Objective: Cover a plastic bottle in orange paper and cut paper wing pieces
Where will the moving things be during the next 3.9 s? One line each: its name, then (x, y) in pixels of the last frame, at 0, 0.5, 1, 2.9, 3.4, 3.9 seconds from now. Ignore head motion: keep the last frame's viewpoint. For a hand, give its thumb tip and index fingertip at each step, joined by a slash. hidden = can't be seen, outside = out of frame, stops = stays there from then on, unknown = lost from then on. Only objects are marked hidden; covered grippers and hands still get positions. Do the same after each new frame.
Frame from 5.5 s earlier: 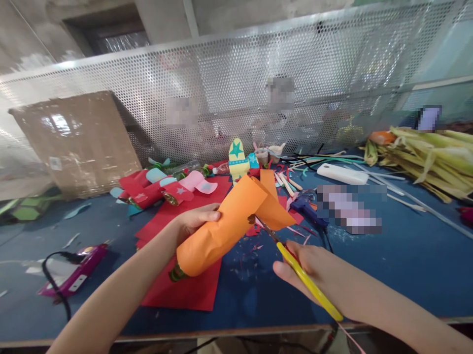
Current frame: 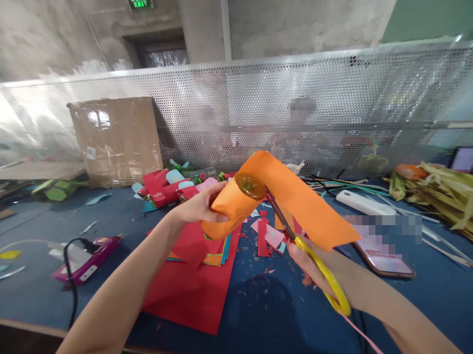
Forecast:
orange paper sheet: (231, 206) (236, 216) (232, 217) (221, 253) (220, 256) (213, 271)
green plastic bottle: (232, 205) (238, 215) (234, 216) (232, 243) (234, 247) (231, 265)
yellow-handled scissors: hidden (299, 244) (300, 244) hidden (315, 279) (313, 288)
long orange paper strip: (307, 205) (314, 214) (309, 209) (337, 234) (333, 236) (293, 234)
left hand: (229, 221)/(242, 188) (233, 235)/(249, 204) (227, 238)/(246, 204) (207, 264)/(250, 242) (199, 268)/(236, 250) (191, 278)/(240, 262)

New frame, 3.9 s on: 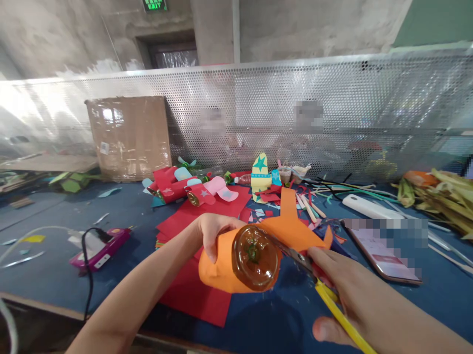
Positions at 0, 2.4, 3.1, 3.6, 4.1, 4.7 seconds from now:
orange paper sheet: (224, 264) (245, 200) (241, 196) (240, 198) (247, 201) (274, 213)
green plastic bottle: (241, 259) (242, 211) (240, 208) (238, 209) (246, 212) (272, 226)
yellow-handled scissors: (321, 285) (277, 221) (274, 222) (274, 222) (274, 222) hidden
long orange paper strip: (299, 234) (326, 261) (288, 200) (285, 192) (292, 191) (292, 191)
left hand: (203, 268)/(249, 257) (243, 201)/(248, 202) (240, 196)/(247, 195) (240, 196)/(246, 197) (250, 201)/(248, 195) (267, 208)/(264, 194)
right hand: (310, 327)/(302, 269) (278, 213)/(279, 210) (293, 192)/(286, 187) (258, 208)/(259, 205) (263, 193)/(263, 191) (277, 229)/(274, 213)

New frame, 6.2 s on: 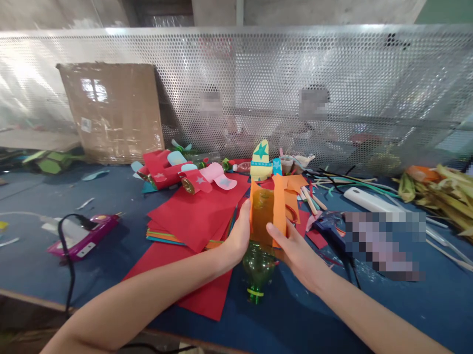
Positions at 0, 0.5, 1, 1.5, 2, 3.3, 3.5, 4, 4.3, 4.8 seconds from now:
orange paper sheet: (271, 210) (278, 203) (274, 199) (271, 206) (274, 205) (292, 213) (294, 246) (279, 263) stops
green plastic bottle: (262, 234) (270, 221) (279, 218) (273, 220) (272, 218) (269, 212) (269, 228) (268, 236) (274, 238) (277, 230)
left hand: (251, 200)/(269, 204) (249, 201)/(260, 202) (267, 204)/(264, 200) (258, 202)/(275, 204) (266, 205)/(266, 197) (255, 193)/(273, 216) (262, 203)/(274, 230) (263, 208)/(267, 215) (263, 238)/(268, 212) (270, 230)/(272, 215)
right hand: (265, 222)/(265, 209) (269, 224)/(276, 208) (279, 213)/(276, 204) (269, 226)/(275, 203) (272, 224)/(277, 203) (310, 188)/(319, 173) (305, 205)/(306, 172) (290, 235)/(278, 218) (291, 232)/(284, 221) (294, 221)/(290, 217)

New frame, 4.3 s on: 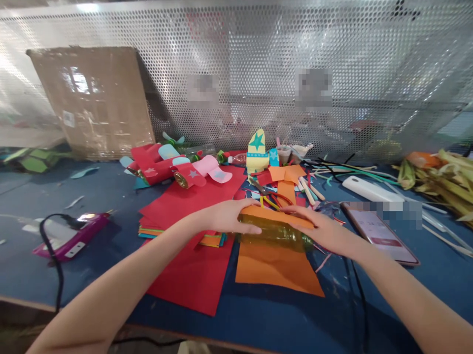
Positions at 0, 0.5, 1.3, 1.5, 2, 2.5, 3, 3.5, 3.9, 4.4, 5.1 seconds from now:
orange paper sheet: (276, 256) (278, 255) (275, 275) (271, 278) (272, 277) (270, 276) (270, 280) (270, 282) (269, 283) (270, 282) (275, 281)
green plastic bottle: (269, 232) (273, 223) (270, 225) (270, 226) (269, 223) (269, 221) (270, 230) (269, 250) (264, 261) (265, 264) (267, 265)
left hand: (258, 232)/(263, 206) (265, 223)/(267, 208) (256, 230)/(260, 209) (254, 233)/(257, 216) (257, 215)/(258, 211) (259, 227)/(257, 211) (253, 239)/(257, 218) (248, 252)/(258, 235) (245, 266)/(259, 246) (237, 267)/(250, 261) (235, 273)/(248, 274)
right hand: (287, 225)/(280, 214) (290, 213)/(286, 209) (288, 243)/(283, 211) (287, 244)/(286, 219) (288, 222)/(285, 211) (284, 223)/(284, 213) (288, 238)/(290, 222) (291, 256)/(291, 239) (295, 277)/(293, 252) (312, 264)/(298, 261) (294, 274)/(284, 244)

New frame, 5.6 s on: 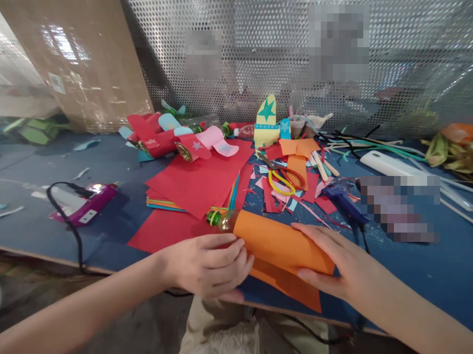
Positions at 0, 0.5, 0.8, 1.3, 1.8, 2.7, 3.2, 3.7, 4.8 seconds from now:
orange paper sheet: (281, 252) (284, 249) (288, 249) (286, 243) (282, 235) (283, 229) stops
green plastic bottle: (272, 241) (274, 241) (275, 239) (275, 236) (273, 231) (276, 224) stops
left hand: (244, 295)/(251, 264) (245, 250)/(254, 251) (251, 245)/(250, 250) (254, 238)/(252, 243) (255, 236)/(254, 239) (260, 227)/(274, 208) (262, 217)/(276, 196) (261, 218)/(273, 198) (262, 217)/(273, 203)
right hand: (299, 264)/(294, 227) (299, 265)/(294, 227) (300, 261)/(296, 225) (310, 302)/(301, 257) (305, 258)/(309, 274) (309, 235)/(311, 230) (306, 230)/(304, 217) (307, 248)/(312, 224) (318, 240)/(326, 251)

